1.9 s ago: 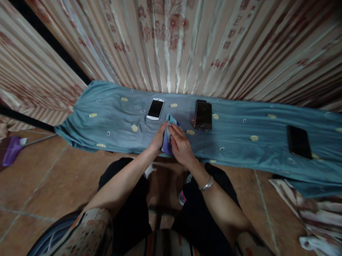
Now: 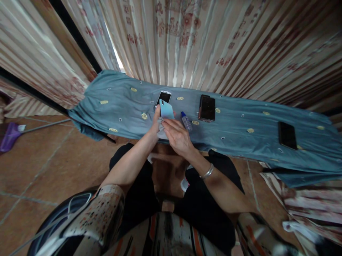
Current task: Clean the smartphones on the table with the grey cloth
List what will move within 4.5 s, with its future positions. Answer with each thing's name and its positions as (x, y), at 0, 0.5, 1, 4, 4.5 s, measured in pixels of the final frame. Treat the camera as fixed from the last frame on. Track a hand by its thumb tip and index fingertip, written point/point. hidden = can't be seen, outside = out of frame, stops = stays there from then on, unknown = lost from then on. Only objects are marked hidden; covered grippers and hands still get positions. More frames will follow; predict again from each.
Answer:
blue-purple gradient smartphone: (167, 117) (169, 117) (174, 126) (174, 132) (173, 129)
grey cloth: (162, 129) (166, 120) (173, 110) (178, 109) (181, 117)
left hand: (158, 105)/(170, 107) (161, 108)/(172, 108) (171, 114)/(177, 113) (179, 118)/(180, 120) (177, 117)/(176, 121)
right hand: (164, 129)/(156, 122) (167, 122)/(160, 114) (174, 113)/(170, 102) (180, 116)/(173, 108) (183, 115)/(177, 113)

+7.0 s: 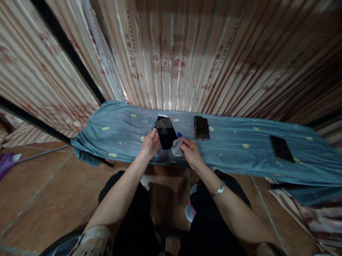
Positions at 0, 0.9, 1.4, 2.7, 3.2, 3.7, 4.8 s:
blue-purple gradient smartphone: (167, 134) (175, 145) (179, 152) (164, 137) (170, 143) (183, 150) (200, 136)
grey cloth: (177, 147) (182, 140) (183, 135) (162, 152) (177, 142) (193, 133) (209, 156)
right hand: (176, 143)/(171, 143) (183, 137)/(178, 137) (187, 135)/(182, 127) (166, 155)/(157, 151) (177, 143)/(175, 135) (192, 131)/(190, 131) (206, 146)/(208, 151)

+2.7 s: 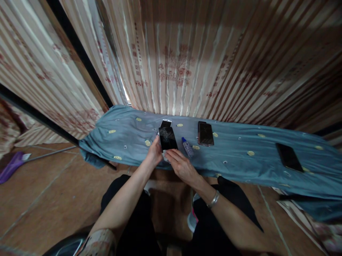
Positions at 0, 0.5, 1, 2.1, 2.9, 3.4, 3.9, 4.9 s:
blue-purple gradient smartphone: (168, 142) (175, 148) (187, 155) (204, 142) (207, 136) (208, 134) stops
grey cloth: (166, 156) (181, 147) (197, 138) (214, 162) (212, 153) (211, 152) stops
left hand: (160, 134)/(167, 133) (169, 138)/(174, 137) (185, 144)/(187, 147) (199, 133)/(205, 135) (205, 145)/(202, 139) (204, 146)/(202, 138) (199, 145)/(202, 138) (200, 144)/(200, 136)
right hand: (170, 159)/(161, 155) (182, 148)/(179, 140) (197, 136)/(195, 136) (210, 152)/(212, 157) (210, 143)/(210, 147) (211, 144)/(210, 150) (210, 142)/(214, 152) (210, 144)/(214, 151)

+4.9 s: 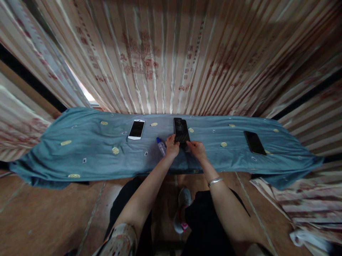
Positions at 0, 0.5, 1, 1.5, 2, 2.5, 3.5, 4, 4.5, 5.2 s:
grey cloth: (188, 148) (188, 152) (167, 152) (154, 151) (140, 152) (129, 159) (130, 158) (133, 159) (134, 158) (138, 157)
small spray bottle with blue cap: (161, 146) (161, 146) (161, 146) (161, 146) (162, 145) (162, 145) (142, 161) (143, 161) (142, 162) (157, 147)
left hand: (177, 143)/(177, 135) (168, 142)/(169, 135) (158, 141)/(164, 147) (151, 154)/(152, 152) (139, 151)/(138, 150) (129, 158)/(129, 154) (128, 153)/(132, 149) (132, 153)/(134, 152) stops
right hand: (186, 142)/(190, 149) (183, 146)/(186, 154) (168, 150)/(164, 145) (155, 148)/(154, 140) (144, 151)/(143, 145) (158, 146)/(161, 144) (136, 163)/(132, 152) (139, 164)/(134, 155) (138, 164)/(133, 155) (158, 149)/(156, 140)

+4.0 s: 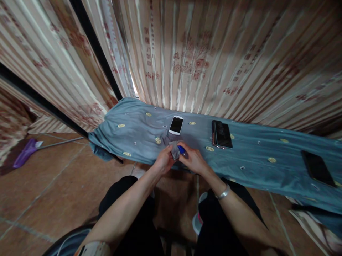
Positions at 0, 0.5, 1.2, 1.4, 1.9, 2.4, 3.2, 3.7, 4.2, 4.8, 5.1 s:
white smartphone: (176, 125) (176, 125) (176, 125) (176, 125) (176, 125) (177, 125) (176, 123) (187, 141) (184, 147) (187, 150) (191, 150)
grey cloth: (175, 150) (175, 150) (179, 150) (179, 148) (186, 144) (195, 141) (196, 141) (204, 131) (183, 136) (186, 137) (190, 133)
small spray bottle with blue cap: (185, 154) (185, 155) (194, 144) hidden hidden hidden hidden (199, 145) stops
left hand: (174, 145)/(177, 145) (174, 144)/(177, 141) (177, 145)/(177, 144) (174, 143)/(177, 141) (176, 139)/(174, 136) (185, 132)/(176, 121) (178, 129)/(172, 120) (184, 143)/(184, 137) (183, 145)/(183, 143) (189, 149)/(186, 144) (192, 151)/(191, 145)
right hand: (179, 156)/(175, 147) (179, 156)/(175, 146) (193, 147)/(192, 137) (189, 140)/(186, 139) (189, 138)/(187, 141) (201, 136)/(198, 136) (201, 136)/(200, 136) (206, 129)/(200, 129) (184, 143)/(178, 132) (187, 146)/(180, 135) (192, 138)/(186, 129)

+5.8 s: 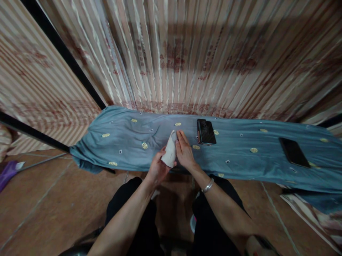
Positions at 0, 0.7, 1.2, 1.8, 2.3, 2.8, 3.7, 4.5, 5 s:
white smartphone: (170, 150) (165, 147) (169, 147) (167, 148) (168, 152) (159, 147) (162, 148) (157, 144) hidden
grey cloth: (175, 137) (157, 151) (164, 146) (173, 135) (172, 133) (153, 153) (171, 135) (165, 134) (153, 156)
left hand: (166, 150)/(170, 143) (152, 142)/(165, 145) (159, 146)/(167, 142) (164, 146)/(166, 143) (165, 149)/(168, 145) (145, 143)/(159, 144) (160, 146)/(161, 144) (152, 143)/(153, 139) unknown
right hand: (175, 141)/(174, 131) (161, 163)/(152, 151) (167, 155)/(160, 142) (175, 141)/(173, 130) (174, 140)/(170, 127) (158, 166)/(146, 154) (171, 140)/(170, 127) (166, 144)/(160, 133) (158, 171)/(146, 158)

